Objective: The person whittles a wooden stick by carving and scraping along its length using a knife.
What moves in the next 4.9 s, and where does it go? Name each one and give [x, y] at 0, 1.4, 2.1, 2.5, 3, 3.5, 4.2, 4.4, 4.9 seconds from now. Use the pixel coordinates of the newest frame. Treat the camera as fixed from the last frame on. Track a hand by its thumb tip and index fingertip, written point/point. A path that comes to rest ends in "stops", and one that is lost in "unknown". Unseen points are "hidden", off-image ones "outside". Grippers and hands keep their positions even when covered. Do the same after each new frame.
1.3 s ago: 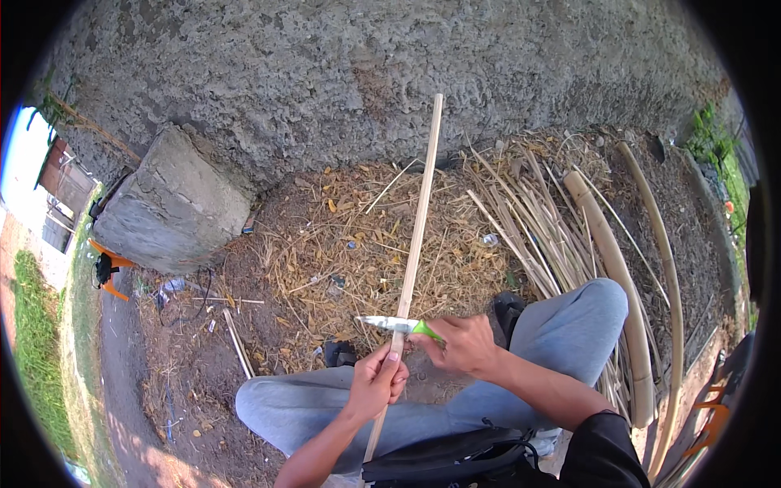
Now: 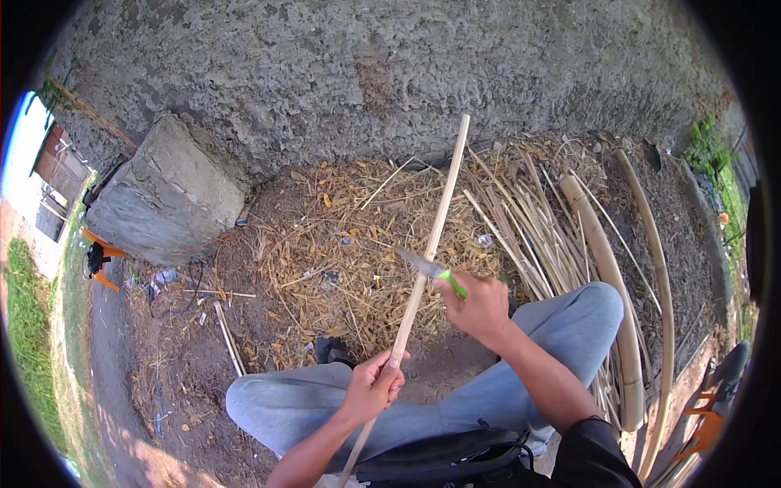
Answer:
long flat wooden stick: [414, 305] [361, 284] [343, 286] [370, 291] [386, 285] [389, 286] [399, 296] [395, 286] [388, 289]
knife with green handle: [441, 273] [414, 323] [402, 342] [406, 327] [396, 323] [398, 305] [423, 262] [400, 312] [396, 334]
left hand: [397, 360]/[409, 357] [379, 342]/[378, 334] [376, 341]/[365, 327] [377, 338]/[382, 345] [379, 339]/[387, 344] [382, 348]/[394, 342] [392, 353]/[399, 345] [388, 348]/[399, 342] [387, 345]/[392, 355]
right hand: [437, 291]/[447, 292] [419, 335]/[427, 319] [409, 354]/[417, 338] [412, 337]/[419, 324] [396, 336]/[407, 321] [401, 317]/[413, 308] [421, 272]/[434, 273] [406, 316]/[417, 306] [399, 344]/[411, 334]

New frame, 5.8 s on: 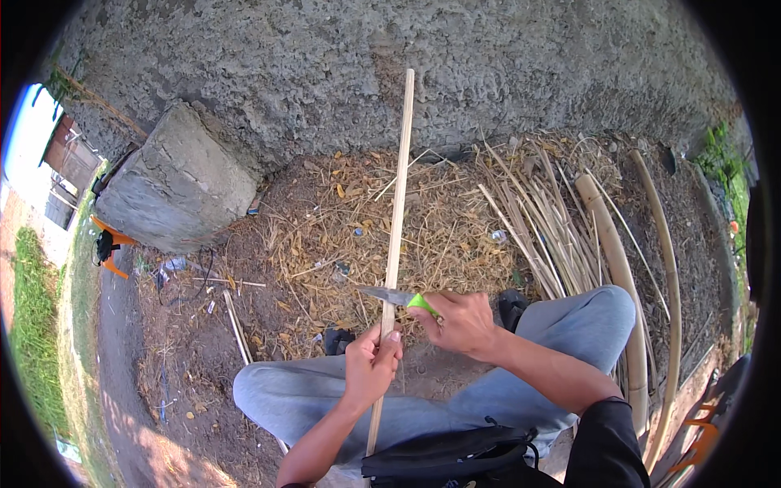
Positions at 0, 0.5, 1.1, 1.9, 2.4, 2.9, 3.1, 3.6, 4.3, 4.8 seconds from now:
long flat wooden stick: [393, 271] [397, 267] [403, 261] [414, 285] [409, 308] [407, 318] [393, 315] [393, 317] [402, 329] [392, 329]
knife with green handle: [414, 300] [407, 318] [421, 280] [454, 244] [470, 223] [485, 209] [462, 255] [441, 275] [489, 207] [522, 204]
left hand: [395, 336]/[401, 341] [396, 339]/[401, 339] [402, 343]/[407, 342] [403, 359]/[409, 356] [385, 400]/[393, 395] [369, 426]/[375, 421] [364, 428]/[370, 430] [357, 431]/[363, 425] [352, 440]/[357, 436] [355, 432]/[361, 421]
right hand: [410, 322]/[424, 312] [410, 323]/[422, 313] [418, 302]/[432, 296] [455, 254]/[466, 255] [471, 228]/[482, 228] [478, 230]/[486, 235] [467, 257]/[475, 257] [441, 292]/[453, 284] [483, 222]/[495, 230] [526, 199]/[509, 218]

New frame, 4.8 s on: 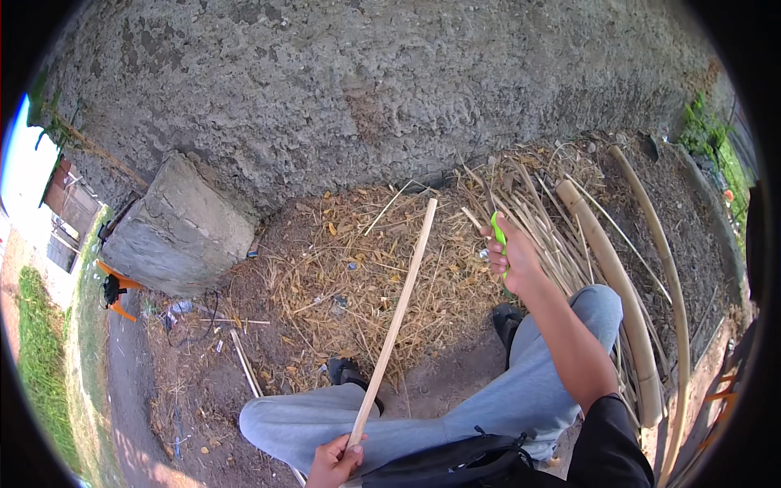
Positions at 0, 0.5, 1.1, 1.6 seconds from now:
long flat wooden stick: [387, 349] [387, 322] [389, 302] [382, 297]
knife with green handle: [494, 220] [424, 307] [403, 317] [396, 323]
left hand: [359, 446]/[365, 436] [374, 367]/[386, 371] [383, 349]/[392, 360] [378, 346]/[391, 349]
right hand: [498, 215]/[484, 234] [426, 312]/[436, 321] [401, 337]/[415, 334] [397, 338]/[413, 333]

